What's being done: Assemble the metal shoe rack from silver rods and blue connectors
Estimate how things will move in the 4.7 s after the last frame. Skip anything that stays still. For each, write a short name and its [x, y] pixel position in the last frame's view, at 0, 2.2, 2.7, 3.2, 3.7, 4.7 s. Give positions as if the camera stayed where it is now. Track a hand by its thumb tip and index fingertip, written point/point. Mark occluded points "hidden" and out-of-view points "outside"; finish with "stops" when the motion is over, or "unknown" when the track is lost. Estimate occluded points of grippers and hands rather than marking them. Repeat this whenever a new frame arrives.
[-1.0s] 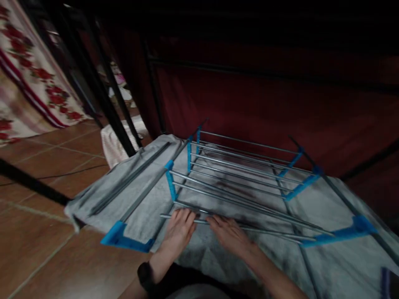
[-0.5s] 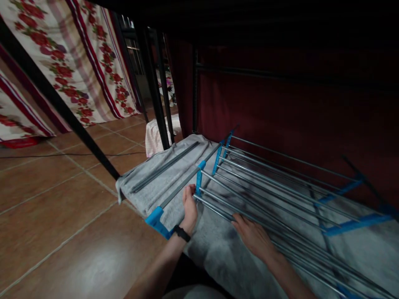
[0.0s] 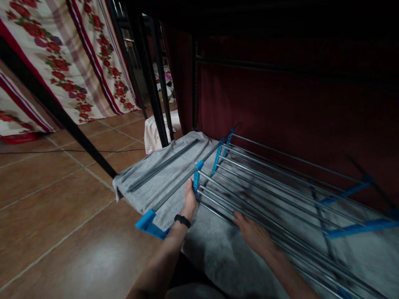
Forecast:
silver metal rod: [256, 228] [256, 223] [255, 224] [250, 226] [247, 234] [238, 250]
left hand: [190, 177]/[198, 186] [191, 176]/[201, 185] [192, 175]/[201, 181] [195, 177]/[201, 186] [195, 178]/[202, 184] [201, 218]/[202, 208]
right hand: [237, 221]/[233, 217] [236, 215]/[234, 213] [234, 209]/[232, 207] [231, 206]/[230, 207] unknown

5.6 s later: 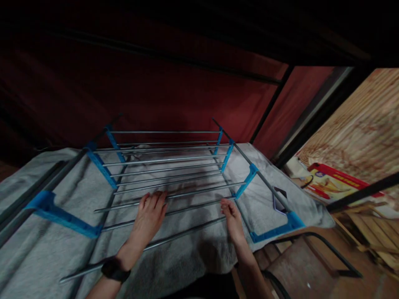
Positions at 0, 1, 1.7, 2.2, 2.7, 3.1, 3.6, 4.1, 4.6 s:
silver metal rod: [184, 194] [179, 198] [183, 202] [183, 201] [182, 203] [179, 202] [177, 200] [172, 200] [170, 202]
metal shoe rack frame with blue connectors: [178, 179] hidden [177, 184] [177, 184] [177, 182] [174, 181] [173, 182] [170, 181] [175, 184]
left hand: [166, 205]/[169, 193] [171, 203]/[177, 198] [173, 207]/[178, 201] [132, 232]/[136, 223] [96, 228]/[92, 225] [85, 221]/[80, 218] [81, 219]/[80, 216] [81, 219]/[82, 216] [82, 221]/[82, 219]

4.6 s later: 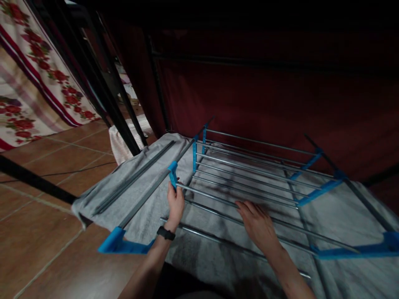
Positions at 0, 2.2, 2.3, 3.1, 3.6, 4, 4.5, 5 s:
silver metal rod: [246, 209] [256, 216] stops
silver metal rod: hidden [230, 168] [227, 168] [250, 217] [262, 212] [261, 210] [257, 202] [261, 199]
metal shoe rack frame with blue connectors: [243, 189] [242, 188] [243, 190] [250, 194] stops
left hand: [179, 185]/[178, 183] [183, 195]/[170, 183] [183, 194]/[169, 182] [172, 190]/[178, 186] [178, 193]/[182, 194] [173, 185]/[165, 177] [175, 183]/[171, 172] [176, 191]/[167, 179]
right hand: [240, 210]/[235, 204] [245, 174]/[238, 172] [247, 175]/[242, 173] [232, 211]/[234, 212] [242, 208]/[241, 205] [238, 205]/[237, 200] [237, 198]/[237, 198] [236, 195]/[236, 193]

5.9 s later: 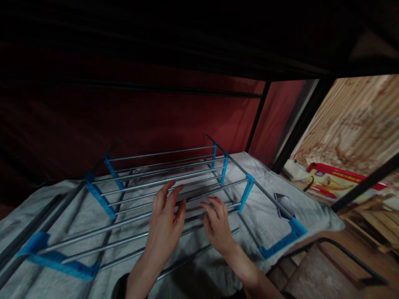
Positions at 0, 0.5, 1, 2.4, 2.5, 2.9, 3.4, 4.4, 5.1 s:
silver metal rod: [168, 228] [168, 228] [168, 228] [168, 228] [168, 228] [168, 228] [169, 224] [172, 216] [170, 219]
left hand: [183, 201]/[185, 187] [240, 186]/[240, 179] [242, 184]/[243, 185] [240, 187]/[241, 189] [241, 187]/[241, 188] [245, 200]/[249, 193] [199, 223]/[206, 212] [205, 212]/[215, 202] [206, 212]/[215, 203]
right hand: [209, 216]/[201, 205] [248, 190]/[245, 186] [249, 187]/[244, 187] [246, 188]/[243, 187] [246, 189]/[242, 187] [244, 192]/[242, 187] [242, 208]/[241, 200] [240, 200]/[240, 199] [240, 200]/[239, 199]

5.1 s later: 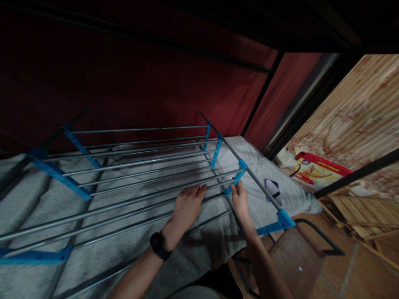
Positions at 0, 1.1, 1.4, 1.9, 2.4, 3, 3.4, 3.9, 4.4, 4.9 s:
silver metal rod: [171, 239] [171, 239] [161, 252] [166, 245] [159, 246] stops
left hand: [196, 197]/[206, 187] [183, 235]/[193, 222] [147, 265]/[154, 248] [148, 260]/[159, 248] [125, 253]/[130, 244] [66, 271]/[60, 268] [66, 270]/[71, 268] [72, 265]/[74, 267] [76, 265]/[78, 266] [77, 264]/[81, 265]
right hand: [232, 186]/[231, 184] [228, 200]/[236, 187] [217, 219]/[221, 203] [204, 230]/[199, 224] [204, 209]/[197, 204] [179, 216]/[173, 213] [153, 229]/[146, 229] [154, 228]/[147, 230] [158, 227]/[149, 229] [158, 227]/[149, 228]

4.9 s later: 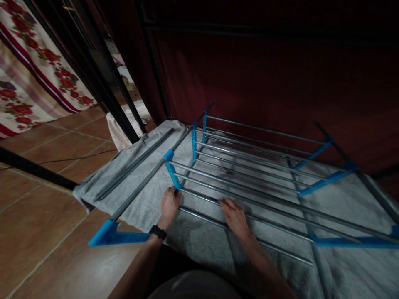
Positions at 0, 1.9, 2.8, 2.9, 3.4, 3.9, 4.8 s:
silver metal rod: [231, 228] [231, 228] [231, 228] [231, 228] [226, 225] [234, 213] [239, 208]
metal shoe rack frame with blue connectors: [247, 179] [244, 174] stops
left hand: [179, 192]/[179, 194] [178, 183]/[173, 186] [180, 185]/[172, 177] [179, 190]/[170, 179] [178, 200]/[179, 187] [212, 209]/[215, 204] [213, 203]/[216, 196]
right hand: [223, 208]/[217, 203] [313, 242]/[321, 230] [314, 247]/[327, 240] [304, 250]/[316, 243] [242, 233]/[233, 224] [249, 221]/[244, 215] [246, 213]/[244, 208]

